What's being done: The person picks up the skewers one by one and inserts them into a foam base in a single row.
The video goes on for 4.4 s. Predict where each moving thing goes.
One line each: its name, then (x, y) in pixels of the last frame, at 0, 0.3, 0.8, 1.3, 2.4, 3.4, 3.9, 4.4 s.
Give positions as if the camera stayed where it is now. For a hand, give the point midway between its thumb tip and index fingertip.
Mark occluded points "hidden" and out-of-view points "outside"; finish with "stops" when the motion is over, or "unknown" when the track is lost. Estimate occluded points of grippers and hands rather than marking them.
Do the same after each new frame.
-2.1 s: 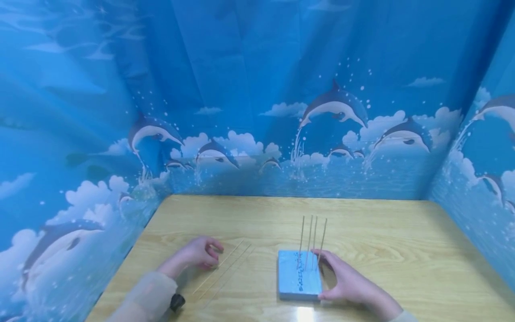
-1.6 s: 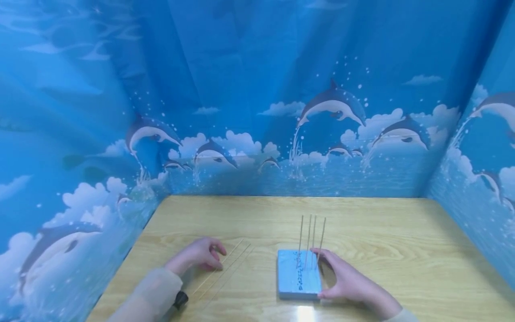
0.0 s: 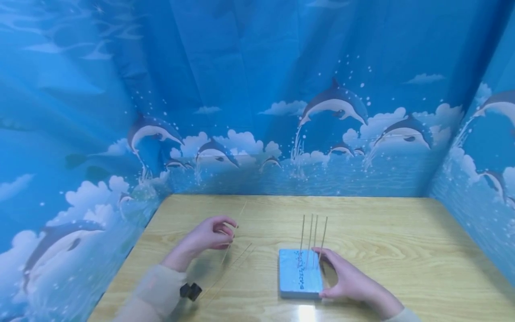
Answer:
thin wooden skewer: (233, 235) (248, 219) (276, 225) (294, 233) (294, 237) stops
left hand: (233, 233) (248, 224) (277, 227) (294, 235) (295, 240) (296, 243) (263, 224) (232, 232)

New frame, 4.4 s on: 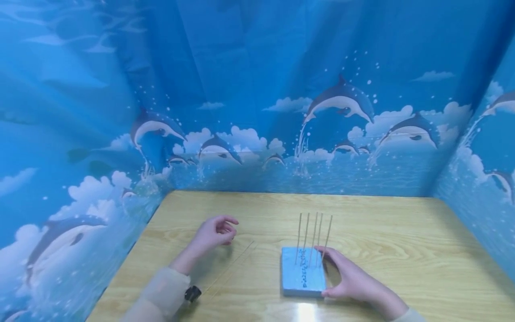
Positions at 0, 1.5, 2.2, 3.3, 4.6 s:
thin wooden skewer: (228, 268) (228, 268) (223, 265) (272, 224) (292, 235)
left hand: (235, 229) (229, 263) (225, 260) (271, 229) (291, 239)

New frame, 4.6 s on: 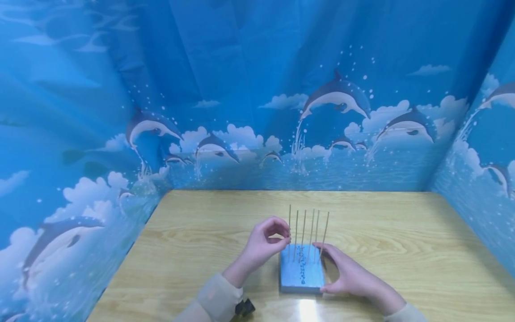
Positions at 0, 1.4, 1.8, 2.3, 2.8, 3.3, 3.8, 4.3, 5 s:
left hand: (289, 236) (291, 238) (291, 240) (290, 239) (277, 232) (244, 226) (231, 242) (233, 257) (237, 265)

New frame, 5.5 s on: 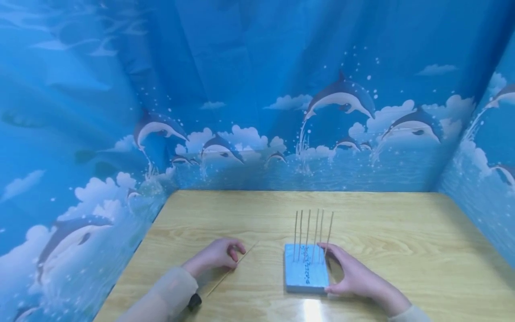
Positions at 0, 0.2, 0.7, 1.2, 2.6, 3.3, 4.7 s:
thin wooden skewer: (232, 269) (233, 268) (240, 246) (258, 220) (289, 230) (291, 234) (291, 236)
left hand: (238, 262) (238, 261) (242, 241) (259, 221) (290, 230) (292, 235) (291, 237)

